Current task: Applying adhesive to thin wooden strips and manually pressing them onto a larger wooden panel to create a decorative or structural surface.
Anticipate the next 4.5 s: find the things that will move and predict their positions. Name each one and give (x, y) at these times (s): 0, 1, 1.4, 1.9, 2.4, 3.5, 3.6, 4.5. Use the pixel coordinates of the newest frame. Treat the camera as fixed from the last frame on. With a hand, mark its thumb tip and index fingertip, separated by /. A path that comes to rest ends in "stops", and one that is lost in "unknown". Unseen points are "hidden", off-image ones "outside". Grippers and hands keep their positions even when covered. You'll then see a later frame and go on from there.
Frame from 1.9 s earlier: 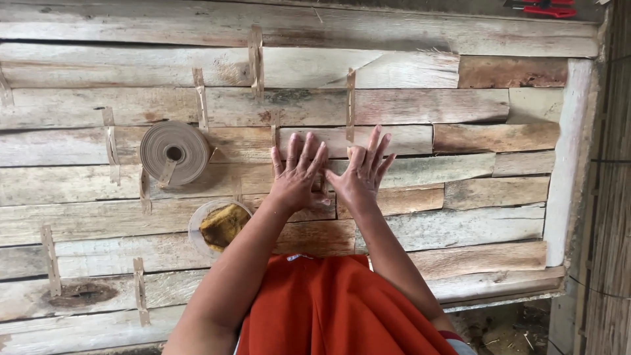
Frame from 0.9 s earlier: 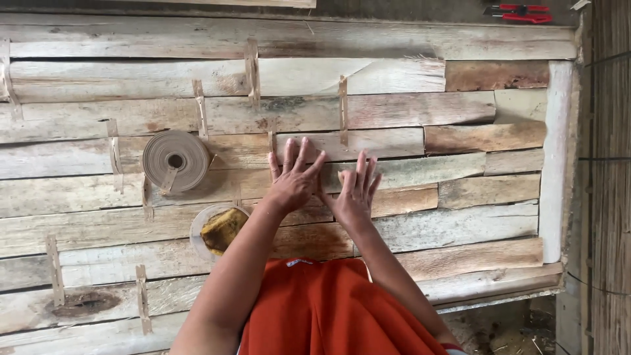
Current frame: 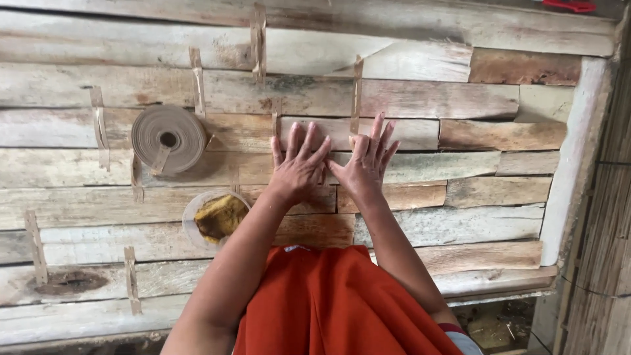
short piece of brown paper tape: (353, 142) (335, 224) (345, 217) (328, 206) (339, 211) stops
left hand: (323, 167)/(331, 139) (347, 212)/(342, 175) (350, 201)/(347, 191) (324, 205)/(322, 204) (332, 221)/(332, 215) (333, 220)/(334, 215) (333, 220)/(334, 215) (340, 219)/(340, 214)
right hand: (323, 163)/(353, 145) (359, 207)/(347, 196) (339, 230)/(335, 230) (360, 218)/(362, 210) (354, 212)/(358, 199) (422, 198)/(441, 194) (422, 199)/(442, 195) (353, 214)/(374, 191)

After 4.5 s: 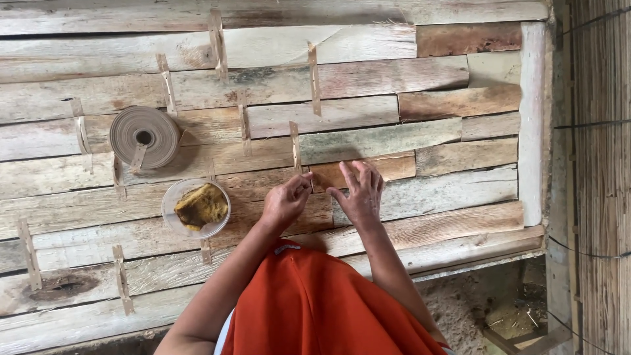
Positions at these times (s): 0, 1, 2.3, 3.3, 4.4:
left hand: (311, 192)/(311, 188) (313, 165)/(314, 162) (308, 162)/(298, 157) (310, 178)/(311, 159) (309, 188)/(303, 149)
right hand: (327, 190)/(344, 166) (315, 195)/(310, 197) (309, 192)/(307, 204) (311, 194)/(310, 206) (302, 170)/(336, 136)

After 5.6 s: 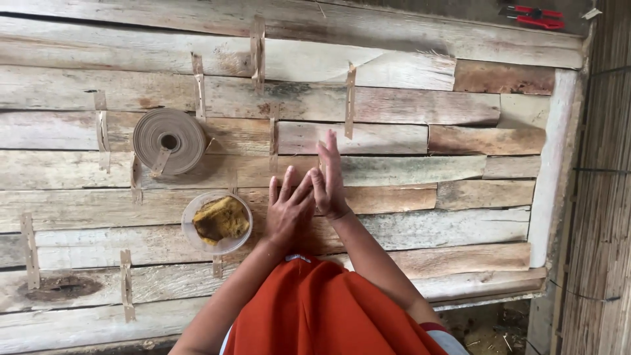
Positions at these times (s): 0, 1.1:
left hand: (315, 204)/(322, 184) (302, 203)/(309, 181)
right hand: (314, 167)/(315, 145) (315, 176)/(320, 158)

